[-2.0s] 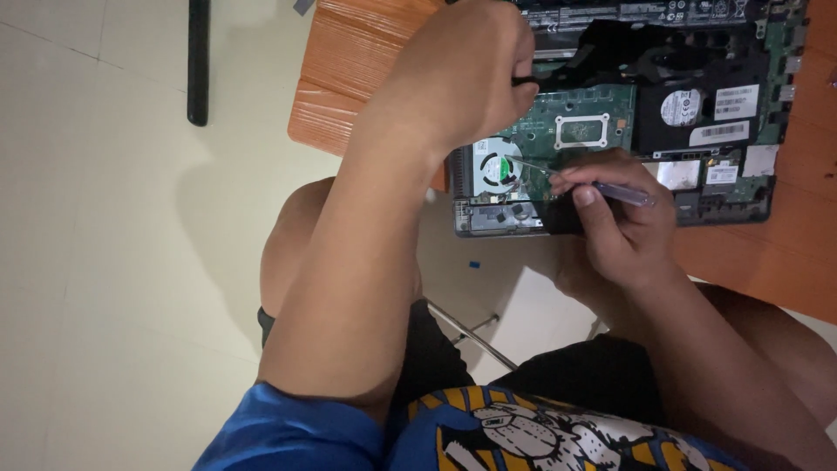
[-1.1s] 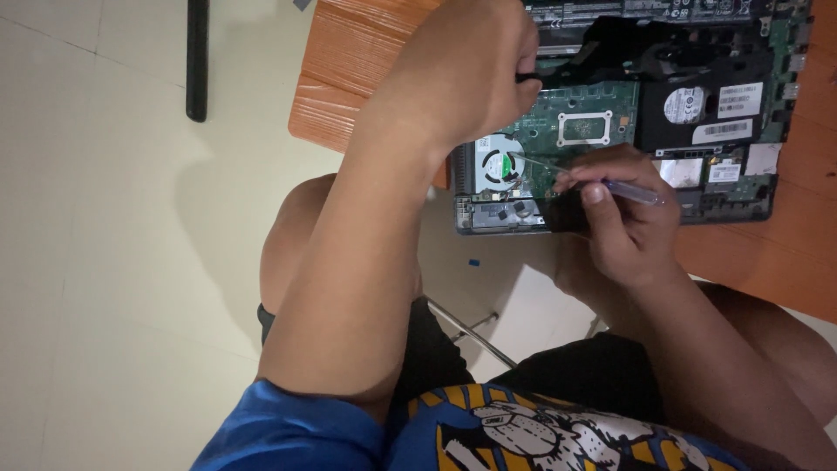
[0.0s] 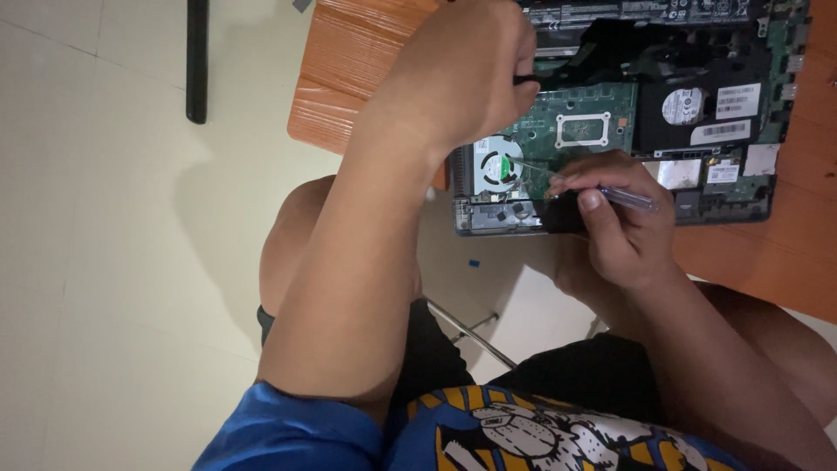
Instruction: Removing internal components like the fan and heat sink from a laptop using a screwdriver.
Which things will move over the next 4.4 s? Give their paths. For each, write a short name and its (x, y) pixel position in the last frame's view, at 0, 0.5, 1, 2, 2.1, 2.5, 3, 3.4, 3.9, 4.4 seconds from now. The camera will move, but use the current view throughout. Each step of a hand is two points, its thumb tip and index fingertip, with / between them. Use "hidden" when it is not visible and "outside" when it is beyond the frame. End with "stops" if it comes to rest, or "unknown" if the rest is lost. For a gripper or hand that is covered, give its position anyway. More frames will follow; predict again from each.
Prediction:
small screwdriver with clear purple handle: (591, 186) (598, 190) (598, 189) (643, 145) (643, 147) (639, 147) (637, 143) (616, 139) stops
black plastic insulating sheet: (604, 54) (602, 53) (603, 54) (609, 53) (614, 49) (609, 35) (601, 35) stops
left hand: (516, 92)/(513, 81) (517, 91)/(514, 80) (516, 92)/(513, 81) (521, 87)/(519, 67) (524, 83)/(523, 64) (528, 36)/(534, 16) (511, 25)/(517, 14) (509, 22)/(517, 7) (513, 25)/(517, 7) (516, 22)/(515, 10)
right hand: (584, 193)/(574, 184) (590, 196)/(582, 187) (593, 193)/(584, 185) (671, 146)/(642, 135) (668, 146)/(640, 135) (670, 144)/(635, 136) (672, 146)/(630, 129) (640, 151)/(611, 120) stops

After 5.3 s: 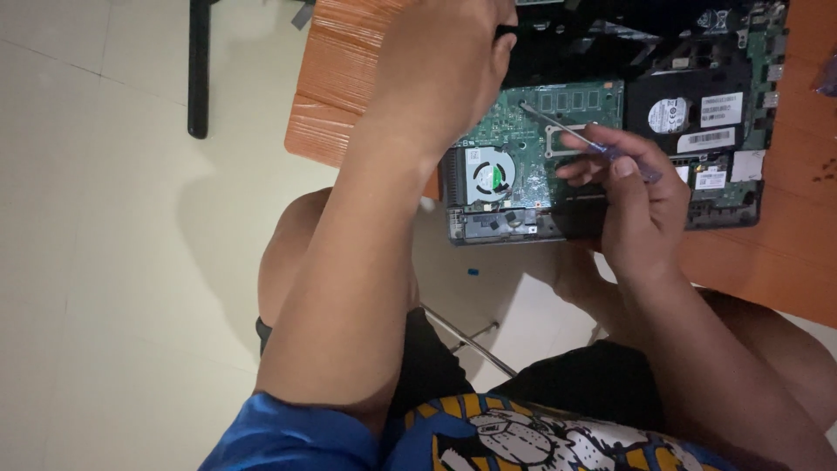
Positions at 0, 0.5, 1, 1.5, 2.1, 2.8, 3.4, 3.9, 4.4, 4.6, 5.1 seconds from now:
small screwdriver with clear purple handle: (599, 148) (597, 157) (596, 158) (596, 163) (598, 163) (600, 163) (601, 163) (599, 166) (600, 167) (600, 168) (628, 148)
right hand: (618, 160)/(594, 131) (618, 163)/(591, 143) (618, 164)/(588, 147) (619, 163)/(588, 153) (625, 162)/(593, 155) (630, 163)/(596, 156) (634, 162)/(599, 157) (632, 165)/(595, 161) (629, 166)/(600, 161) (629, 168)/(596, 162) (670, 145)/(651, 137)

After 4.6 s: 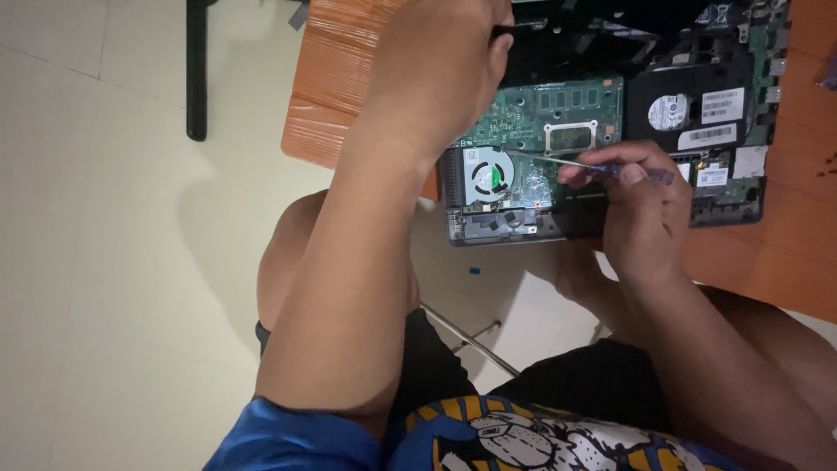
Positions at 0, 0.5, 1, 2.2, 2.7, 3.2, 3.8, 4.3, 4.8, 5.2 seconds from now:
small screwdriver with clear purple handle: (599, 167) (627, 147) (639, 140) (626, 143) (612, 154) (605, 156) (608, 158) (592, 163) (604, 147) (611, 152)
left hand: (499, 37)/(501, 26) (494, 46)/(499, 31) (493, 49)/(497, 36) (492, 58)/(491, 42) (501, 65)/(496, 45) (501, 65)/(492, 64) (501, 61)/(487, 65) (502, 60)/(493, 58) (494, 58)/(492, 57) (505, 52)/(502, 38)
right hand: (627, 168)/(594, 161) (669, 144)/(650, 135) (685, 133)/(655, 132) (679, 136)/(648, 131) (640, 150)/(634, 145) (624, 168)/(622, 145) (626, 160)/(626, 146) (611, 159)/(615, 152) (615, 159)/(613, 140) (610, 161)/(606, 142)

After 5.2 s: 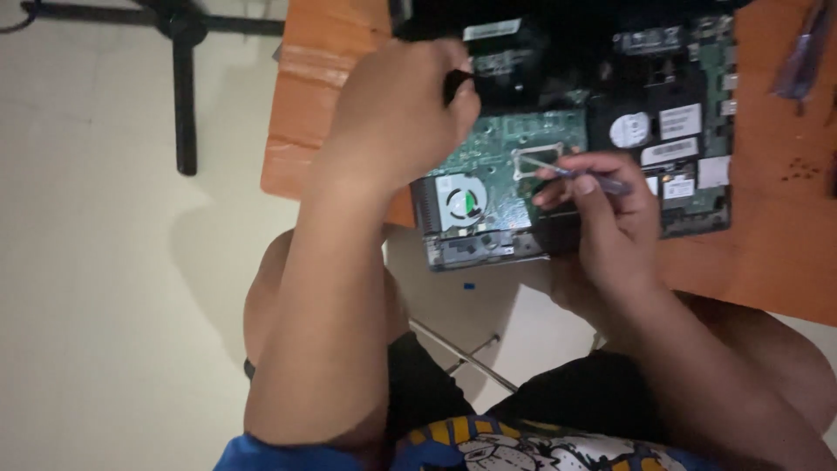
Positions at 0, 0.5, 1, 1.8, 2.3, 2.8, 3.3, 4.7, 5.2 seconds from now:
small screwdriver with clear purple handle: (575, 175) (572, 198) (631, 221) (606, 222) (572, 224) (593, 226) outside (627, 115) (643, 110)
black plastic insulating sheet: (536, 82) (524, 153) (524, 153) (508, 158) (505, 155) (501, 152) (497, 160) stops
left hand: (461, 92)/(458, 78) outside outside outside outside outside outside outside outside
right hand: (575, 184)/(570, 166) (586, 186)/(581, 179) (658, 190)/(633, 222) (597, 200)/(575, 225) (549, 224)/(539, 242) (581, 216)/(565, 236) outside (632, 153)/(625, 112) (651, 147)/(640, 114)

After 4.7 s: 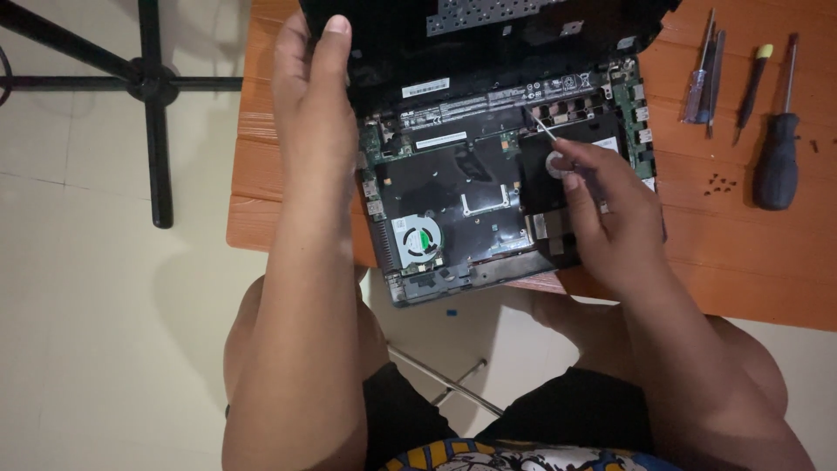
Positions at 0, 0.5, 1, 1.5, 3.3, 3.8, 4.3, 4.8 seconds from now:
small screwdriver with clear purple handle: (562, 148) (576, 143) (575, 143) (597, 144) (511, 180) (597, 138) (603, 211) (571, 220)
black plastic insulating sheet: (458, 196) (458, 196) (458, 196) (458, 196) (458, 196) (480, 177) stops
silver flat ribbon cable: (549, 225) (549, 225) (549, 225) (549, 225) (549, 225) (549, 225) (549, 225) (552, 207)
left hand: (335, 39)/(329, 4) (336, 34)/(324, 2) (335, 35)/(320, 2) (331, 37)/(330, 10) (362, 40)/(364, 48) (442, 200)/(439, 171) (441, 204)/(437, 177) (439, 204)/(437, 178)
right hand: (572, 180)/(560, 145) (587, 174)/(573, 146) (585, 174)/(574, 144) (604, 162)/(591, 139) (485, 265)/(486, 212) (617, 181)/(597, 143) (581, 214)/(575, 192) (567, 226)/(546, 200)

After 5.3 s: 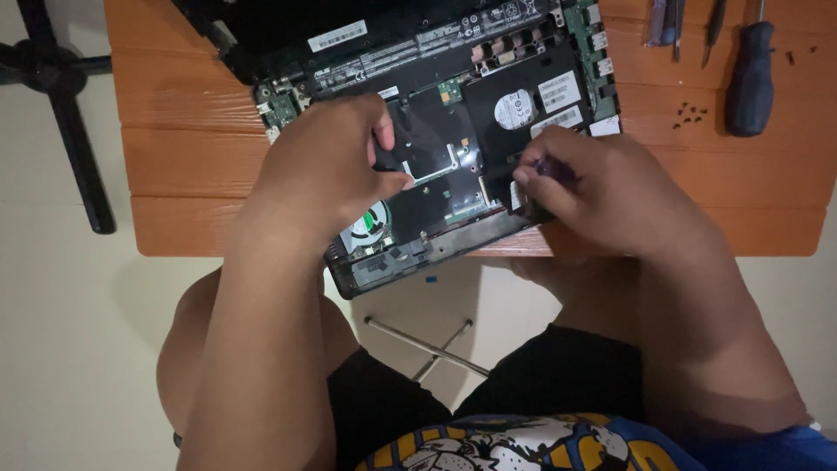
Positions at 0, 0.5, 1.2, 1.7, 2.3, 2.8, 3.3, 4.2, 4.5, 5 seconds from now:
small screwdriver with clear purple handle: (552, 170) (599, 151) (634, 121) (564, 159) (457, 227) (460, 227) (460, 228) (458, 231) (458, 232) (486, 199)
black plastic insulating sheet: (432, 154) (431, 155) (432, 151) (431, 155) (420, 141) (372, 172) (372, 172) (379, 166) (377, 169) (415, 149)
silver flat ribbon cable: (526, 190) (565, 175) (585, 162) (525, 192) (528, 174) stops
left hand: (386, 190)/(377, 159) (387, 188)/(378, 157) (385, 187)/(376, 159) (386, 186)/(375, 154) (389, 182)/(374, 151) (323, 50)/(317, 90) (342, 107)/(331, 109) (353, 124)/(345, 105) (354, 123)/(346, 110) (361, 179)/(387, 149)
right hand: (526, 182)/(526, 171) (576, 166)/(580, 155) (609, 139)/(617, 124) (532, 169)/(531, 146) (441, 234)/(446, 195) (444, 235)/(451, 200) (447, 230)/(454, 200) (449, 224)/(450, 198) (459, 216)/(463, 209) (475, 190)/(479, 178)

